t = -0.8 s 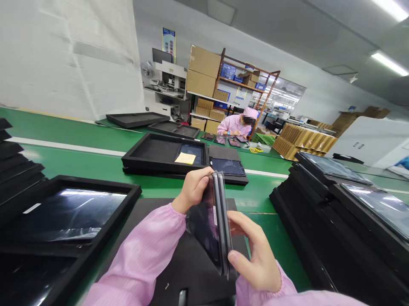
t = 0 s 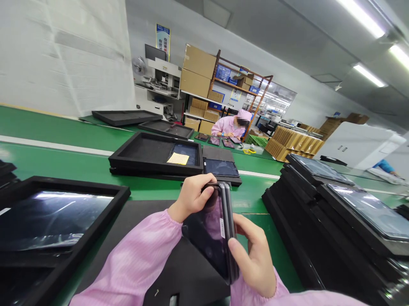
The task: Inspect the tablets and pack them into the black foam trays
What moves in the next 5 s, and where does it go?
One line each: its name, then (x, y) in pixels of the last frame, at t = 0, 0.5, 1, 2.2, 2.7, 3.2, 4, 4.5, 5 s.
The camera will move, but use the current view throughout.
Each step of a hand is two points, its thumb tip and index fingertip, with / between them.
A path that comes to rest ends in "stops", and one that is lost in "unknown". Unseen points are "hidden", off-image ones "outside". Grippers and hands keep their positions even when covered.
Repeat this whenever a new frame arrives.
grey tablet in protective film: (210, 229) (212, 229) (205, 229) (183, 205) (181, 206) (179, 206) (176, 200) (177, 200) (182, 208)
grey tablet in protective film: (231, 231) (231, 228) (227, 227) (193, 204) (190, 205) (185, 204) (182, 197) (183, 197) (189, 205)
left hand: (215, 187)/(213, 192) (217, 190)/(221, 189) unknown
right hand: (229, 238)/(220, 223) (218, 243)/(212, 215) (217, 246)/(208, 217) (189, 269)/(190, 247) (178, 272)/(179, 236) (188, 260)/(181, 229) (193, 224)/(178, 222) (194, 224)/(179, 223) (198, 248)/(185, 233)

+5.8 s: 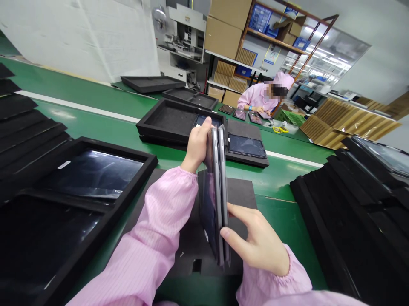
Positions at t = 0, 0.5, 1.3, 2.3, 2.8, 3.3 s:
grey tablet in protective film: (213, 196) (214, 203) (218, 212) (234, 224) (238, 230) (249, 237)
grey tablet in protective film: (224, 196) (225, 203) (230, 212) (245, 226) (249, 233) (260, 241)
left hand: (211, 109)/(214, 141) (219, 108)/(221, 141) (232, 113)/(228, 147) (255, 154)/(260, 158) (258, 207)/(271, 163) (275, 206)/(276, 179)
right hand: (221, 228)/(211, 208) (222, 238)/(212, 213) (222, 241)/(213, 222) (252, 194)/(247, 168) (252, 200)/(253, 177) (265, 199)/(261, 196)

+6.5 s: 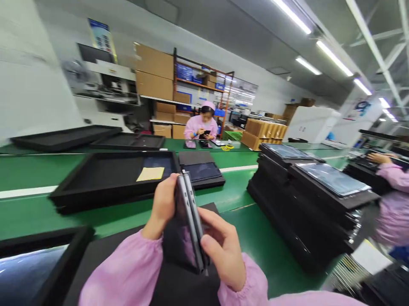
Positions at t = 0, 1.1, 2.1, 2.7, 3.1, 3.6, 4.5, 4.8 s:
grey tablet in protective film: (188, 223) (186, 233) (182, 228) (180, 226) (181, 226) (181, 226) (179, 234) (181, 235)
grey tablet in protective film: (197, 221) (196, 230) (192, 225) (191, 223) (191, 224) (191, 224) (191, 231) (192, 232)
left hand: (173, 172)/(182, 186) (178, 174)/(184, 192) (172, 172)/(178, 192) (171, 171)/(177, 191) (169, 170)/(177, 190) (169, 169)/(176, 190) (174, 172)/(181, 192) (175, 175)/(181, 195)
right hand: (197, 242)/(193, 210) (195, 254)/(191, 221) (193, 253)/(191, 215) (185, 280)/(183, 214) (184, 283)/(182, 215) (181, 282)/(180, 213) (188, 274)/(186, 222) (193, 276)/(188, 224)

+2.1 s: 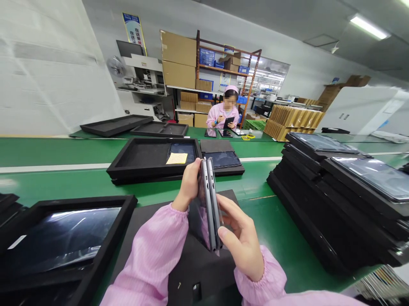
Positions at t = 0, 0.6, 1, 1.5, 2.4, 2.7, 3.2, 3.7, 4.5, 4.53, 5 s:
grey tablet in protective film: (206, 206) (204, 204) (204, 204) (204, 204) (203, 211) (205, 212) (209, 219) (211, 215) (219, 221) (217, 211) (218, 216)
grey tablet in protective film: (214, 205) (213, 203) (213, 203) (213, 203) (213, 210) (214, 211) (220, 218) (221, 215) (228, 224) (224, 213) (226, 218)
left hand: (198, 156)/(202, 175) (196, 155)/(201, 174) (194, 154)/(200, 173) (195, 153)/(200, 172) (199, 156)/(204, 175) (200, 158)/(205, 177) (209, 161)/(211, 181) (210, 161)/(210, 181) (229, 169)/(224, 186) (229, 169)/(224, 186) unknown
right hand: (215, 229)/(214, 195) (208, 248)/(207, 194) (207, 250)/(206, 194) (204, 249)/(205, 193) (210, 244)/(209, 201) (214, 247)/(212, 203) (219, 240)/(217, 207) (218, 248)/(217, 205) unknown

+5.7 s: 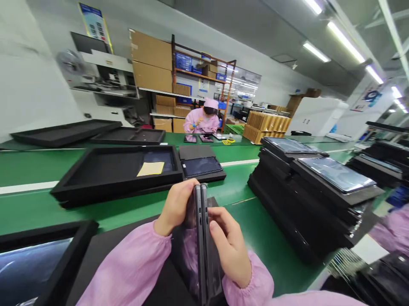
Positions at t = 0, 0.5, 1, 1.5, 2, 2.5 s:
grey tablet in protective film: (197, 242) (197, 250) (181, 262) (179, 251) (173, 248) (182, 236)
grey tablet in protective film: (206, 242) (208, 248) (193, 260) (189, 249) (185, 245) (192, 232)
left hand: (197, 178)/(197, 197) (197, 182)/(196, 200) (184, 189)/(190, 206) (175, 185)/(183, 203) (168, 178)/(178, 197) (168, 188)/(183, 204)
right hand: (206, 219)/(198, 213) (205, 232)/(199, 220) (169, 288)/(182, 227) (174, 271)/(181, 222) (182, 247)/(179, 215) (180, 269)/(184, 214)

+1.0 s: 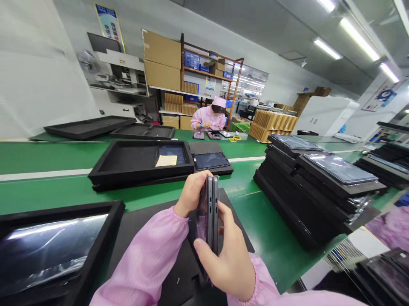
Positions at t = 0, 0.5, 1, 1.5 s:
grey tablet in protective film: (206, 225) (204, 218) (200, 216) (205, 208)
grey tablet in protective film: (215, 224) (212, 217) (209, 214) (213, 206)
left hand: (209, 170)/(209, 187) (202, 167)/(204, 184) (196, 162)/(200, 180) (196, 169)/(204, 186)
right hand: (199, 242)/(205, 202) (200, 234)/(204, 199) (206, 215)/(202, 193) (203, 234)/(205, 194)

